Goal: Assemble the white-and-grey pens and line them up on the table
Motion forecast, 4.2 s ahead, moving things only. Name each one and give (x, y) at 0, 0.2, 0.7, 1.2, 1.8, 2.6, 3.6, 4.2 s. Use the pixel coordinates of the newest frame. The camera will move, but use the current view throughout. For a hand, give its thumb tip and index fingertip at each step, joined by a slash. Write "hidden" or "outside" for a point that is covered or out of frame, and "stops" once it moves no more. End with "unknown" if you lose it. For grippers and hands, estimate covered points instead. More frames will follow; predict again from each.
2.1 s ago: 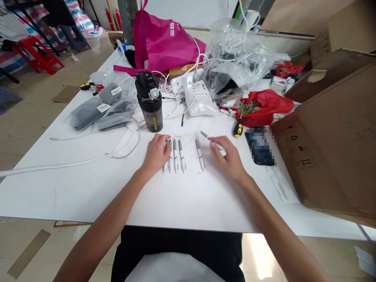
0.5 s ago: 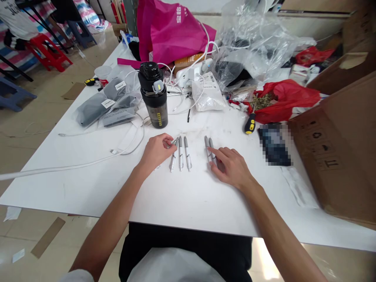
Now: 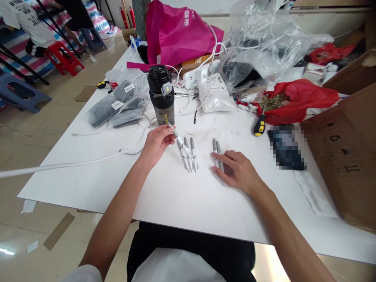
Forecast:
white-and-grey pen: (180, 141) (180, 140) (187, 134) (195, 133) (215, 133) (207, 156) (204, 154) (203, 152)
left hand: (174, 130)/(173, 130) (172, 128)/(173, 127) (170, 126)/(170, 125) (180, 132)/(179, 130) (192, 140)/(193, 137) (201, 147)/(202, 145) (205, 156)/(201, 137) (204, 154)/(201, 149)
right hand: (214, 167)/(212, 155) (217, 174)/(218, 152) (219, 173)/(218, 154) (222, 163)/(223, 149) (218, 140)/(215, 140) (206, 160)/(203, 159) (206, 159)/(204, 159) (209, 157)/(203, 155)

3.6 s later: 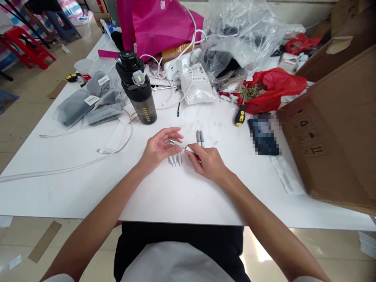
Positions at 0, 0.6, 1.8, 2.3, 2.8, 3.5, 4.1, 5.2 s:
white-and-grey pen: (185, 147) (184, 146) (179, 140) (181, 142) (180, 138) (186, 145) stops
left hand: (184, 150)/(181, 131) (184, 148)/(182, 143) (174, 134)/(170, 139) (177, 136)/(172, 139) (171, 131)/(165, 135) (185, 146)/(182, 143) (186, 149)/(184, 145) (184, 150)/(186, 146)
right hand: (188, 153)/(186, 152) (190, 150)/(185, 149) (193, 146)/(187, 144) (193, 146)/(186, 142) (195, 144)/(191, 144) (190, 150)/(186, 148) stops

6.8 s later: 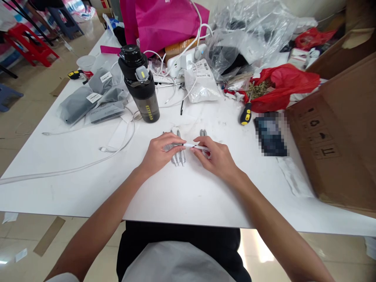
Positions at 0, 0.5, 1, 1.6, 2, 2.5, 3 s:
white-and-grey pen: (189, 145) (192, 144) (195, 143) (196, 142) (197, 143) (197, 147) (198, 140)
left hand: (186, 148)/(187, 144) (188, 147)/(187, 143) (190, 148)/(188, 143) (190, 148)/(188, 144) (193, 151)/(191, 148) (198, 158)/(192, 155) (187, 143)/(190, 141)
right hand: (193, 149)/(194, 145) (198, 142)/(199, 146) (200, 144)/(200, 131) (201, 145)/(201, 133) (202, 147)/(202, 131) (195, 148)/(201, 145) (208, 135)/(209, 135)

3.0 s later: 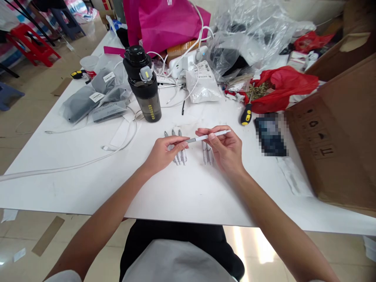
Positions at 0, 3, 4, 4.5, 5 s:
white-and-grey pen: (200, 139) (220, 137) (213, 145) (212, 134) (212, 134)
white-and-grey pen: (172, 148) (172, 148) (172, 149) (169, 151) (163, 154)
left hand: (189, 142)/(192, 140) (170, 143)/(163, 143) (171, 140)/(167, 135) (172, 140)/(170, 141) (170, 144)/(168, 138)
right hand: (210, 134)/(211, 134) (214, 137)/(210, 132) (203, 143)/(205, 131) (204, 142)/(207, 131) (207, 138)/(208, 132)

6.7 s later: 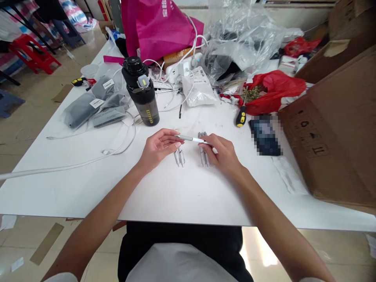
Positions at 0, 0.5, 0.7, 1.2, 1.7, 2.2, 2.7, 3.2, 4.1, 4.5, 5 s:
white-and-grey pen: (192, 139) (193, 140) (189, 143) (188, 146) (187, 146) (188, 147) (188, 149) (188, 147) (188, 139) (188, 140) (188, 149)
left hand: (182, 146)/(178, 138) (182, 145)/(181, 134) (180, 144)/(181, 141) (179, 141)/(173, 150) (184, 148)/(183, 141) (186, 151)/(187, 146) (187, 152)/(185, 149) (183, 148)/(183, 151) (175, 140)/(179, 139) (177, 143)/(180, 140) (186, 152)/(186, 148)
right hand: (201, 145)/(198, 142) (201, 145)/(198, 142) (198, 148)/(196, 145) (196, 150)/(194, 149) (196, 151)/(190, 145) (196, 150)/(192, 147) (196, 151)/(195, 151) (197, 148)/(193, 147) (203, 143)/(198, 142) (201, 144)/(197, 143) (194, 149)/(191, 149)

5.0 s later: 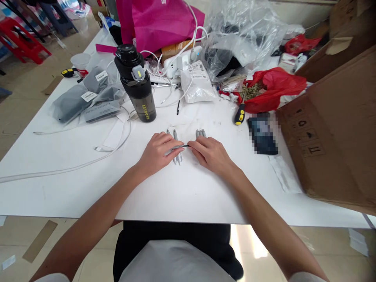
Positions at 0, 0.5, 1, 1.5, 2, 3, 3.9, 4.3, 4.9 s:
left hand: (183, 149)/(183, 146) (181, 148)/(182, 147) (184, 151)/(184, 148) (183, 150)/(183, 147) (181, 149)/(183, 146) (181, 148)/(182, 146) (183, 149)/(183, 144) (188, 152)/(188, 149) (193, 156)/(187, 154)
right hand: (192, 147)/(189, 147) (191, 149)/(191, 148) (190, 150)/(189, 149) (190, 151)/(187, 150) (189, 150)/(187, 148) (189, 151)/(191, 150) (194, 145)/(195, 138) (194, 147)/(194, 134) (189, 147)/(195, 145)

